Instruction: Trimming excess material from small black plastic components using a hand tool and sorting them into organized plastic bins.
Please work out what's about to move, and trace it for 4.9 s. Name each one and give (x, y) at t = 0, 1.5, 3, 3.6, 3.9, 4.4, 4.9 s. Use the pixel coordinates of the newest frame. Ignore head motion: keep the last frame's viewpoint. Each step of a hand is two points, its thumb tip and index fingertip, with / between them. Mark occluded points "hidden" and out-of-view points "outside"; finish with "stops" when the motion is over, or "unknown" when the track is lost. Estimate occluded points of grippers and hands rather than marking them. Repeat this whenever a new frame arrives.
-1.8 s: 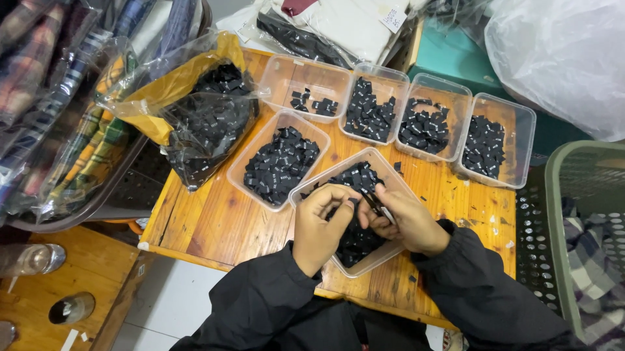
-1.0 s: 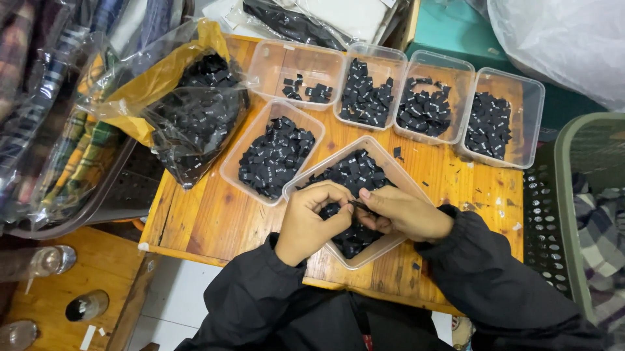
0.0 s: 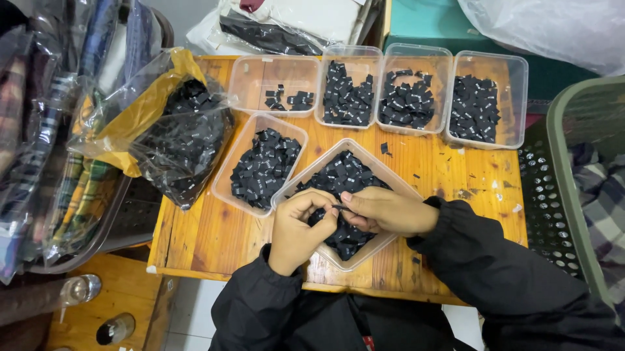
black thread snips: (350, 211) (362, 193) (372, 172) (368, 188) (354, 195) (353, 193) (353, 188)
small black label: (337, 207) (336, 195) (341, 190) stops
left hand: (340, 210)/(335, 215) (335, 197)/(338, 198) (338, 195)/(336, 191) (330, 193)/(331, 188) stops
right hand: (340, 196)/(363, 229) (335, 208)/(335, 212) (347, 186)/(342, 186) (363, 160)/(347, 193) (350, 180)/(346, 211) (348, 176)/(353, 207) (350, 173)/(356, 204)

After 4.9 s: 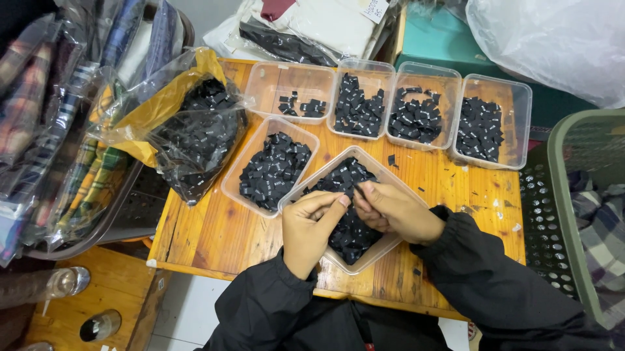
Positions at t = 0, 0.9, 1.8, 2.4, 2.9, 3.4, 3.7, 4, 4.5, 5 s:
black thread snips: (363, 195) (376, 185) (388, 179) (480, 123) (463, 135) (460, 131) (449, 131) (470, 135) (392, 188) (396, 182)
large clear plastic tub of black labels: (352, 209) (352, 209) (352, 209) (352, 209) (348, 212) (351, 205) (345, 207) (339, 205) stops
small black label: (350, 195) (352, 197) (360, 189) (450, 113) (438, 118) (441, 116) (435, 120) hidden hidden hidden
left hand: (345, 198)/(347, 193) (350, 203)/(349, 197) (352, 204)/(359, 197) (351, 233)/(352, 211) (352, 216)/(356, 212) (358, 214)/(364, 212) (361, 221)/(367, 220) (357, 199)/(362, 193) (351, 189)/(361, 186) (348, 187)/(356, 181)
right hand: (362, 180)/(366, 210) (355, 188)/(352, 193) (362, 189)/(360, 182) (459, 113)/(458, 110) (443, 117)/(444, 119) (449, 116)/(448, 117) (442, 118)/(442, 107) (460, 115)/(447, 116) (362, 191)/(356, 179) (368, 187)/(366, 183)

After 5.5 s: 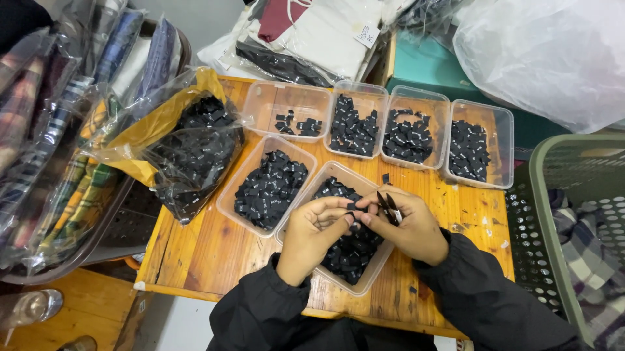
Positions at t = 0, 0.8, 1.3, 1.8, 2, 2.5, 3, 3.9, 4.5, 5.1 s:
black thread snips: (391, 209) (386, 209) (390, 206) (389, 203) (389, 201) (387, 202) (387, 204) (391, 198) (378, 212) (381, 235)
small black label: hidden hidden (344, 205) (351, 210) (355, 209) (355, 215) (354, 213) (354, 208) (346, 224) (347, 223)
left hand: (353, 218)/(352, 202) (336, 236)/(345, 232) (340, 205)/(351, 192) (344, 212)/(354, 199) (334, 208)/(350, 194) (358, 225)/(360, 214) (353, 215)/(355, 213) (341, 205)/(348, 212) (337, 203)/(350, 200) (338, 206)/(351, 195)
right hand: (359, 216)/(357, 207) (366, 210)/(361, 210) (362, 211)/(358, 201) (362, 213)/(360, 206) (364, 210)/(360, 206) (362, 209)/(360, 206) (362, 208)/(359, 203) (364, 204)/(363, 196) (350, 227)/(354, 217) (347, 243)/(346, 237)

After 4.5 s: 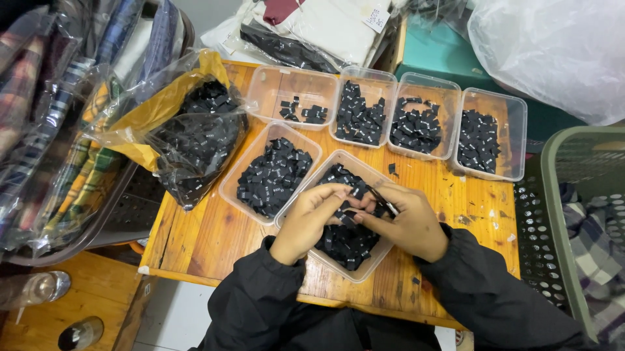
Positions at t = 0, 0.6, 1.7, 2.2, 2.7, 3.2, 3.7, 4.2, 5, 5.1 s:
black thread snips: (384, 202) (387, 225) (388, 204) (386, 211) (399, 194) (396, 195) (397, 183) (393, 173) (401, 176) (404, 177)
large clear plastic tub of black labels: (345, 215) (345, 215) (345, 215) (345, 215) (345, 215) (351, 216) (353, 214) (360, 215) stops
small black label: (351, 214) (352, 212) (364, 198) (362, 204) (375, 195) (373, 200) (370, 203) (364, 194) stops
small black label with white print: (340, 214) (341, 211) hidden (314, 205) (323, 219) hidden hidden hidden hidden hidden
left hand: (342, 191)/(355, 189) (343, 195)/(357, 184) (336, 203)/(354, 183) (329, 207)/(340, 180) (337, 200)/(368, 188) (335, 187)/(343, 152) (365, 207)/(365, 177) (364, 190)/(366, 184) (365, 197)/(368, 189) (360, 195)/(364, 189)
right hand: (355, 216)/(359, 206) (351, 232)/(351, 226) (366, 202)/(362, 188) (363, 204)/(358, 205) (378, 193)/(372, 192) (375, 194)/(370, 191) (367, 203)/(381, 147) (365, 198)/(371, 146) (373, 194)/(381, 154) (372, 191)/(378, 171)

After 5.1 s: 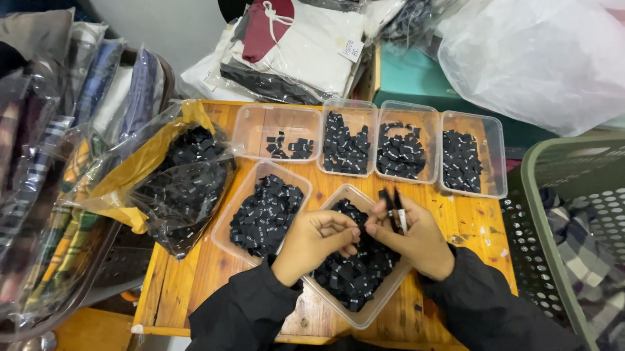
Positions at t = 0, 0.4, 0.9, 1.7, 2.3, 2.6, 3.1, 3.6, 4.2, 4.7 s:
black thread snips: (395, 212) (374, 241) (374, 239) (373, 239) (388, 220) (384, 232) (381, 242) (380, 243) (380, 242) (384, 221)
right hand: (365, 228)/(370, 207) (372, 220)/(360, 253) (372, 216)/(360, 244) (367, 219)/(368, 245) (365, 231)/(363, 225) (398, 204)/(366, 233) (370, 214)/(370, 246) (370, 216)/(375, 246) (372, 214)/(373, 246) (371, 224)/(365, 228)

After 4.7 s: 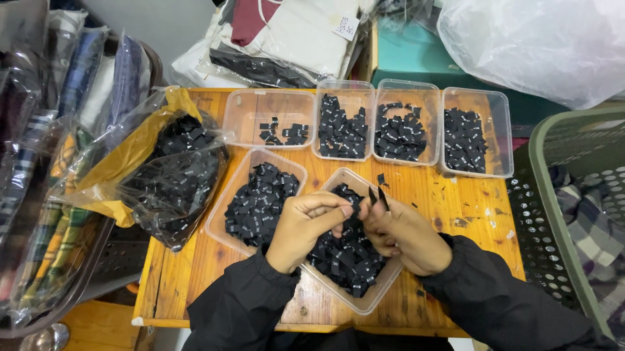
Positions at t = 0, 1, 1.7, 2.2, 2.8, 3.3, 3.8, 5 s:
black thread snips: (380, 206) (383, 208) (387, 202) (380, 216) (374, 230) (374, 231) (375, 231) (384, 203)
left hand: (349, 210)/(352, 205) (354, 214)/(355, 204) (350, 217)/(356, 218) (351, 210)/(357, 205) (352, 209)/(358, 201) (351, 209)/(357, 201) (351, 210)/(357, 201) (350, 215)/(360, 213)
right hand: (366, 209)/(361, 214) (360, 224)/(359, 215) (367, 217)/(365, 213) (388, 194)/(360, 218) (368, 206)/(363, 232) (362, 205)/(364, 231) (366, 204)/(368, 231) (361, 212)/(361, 212)

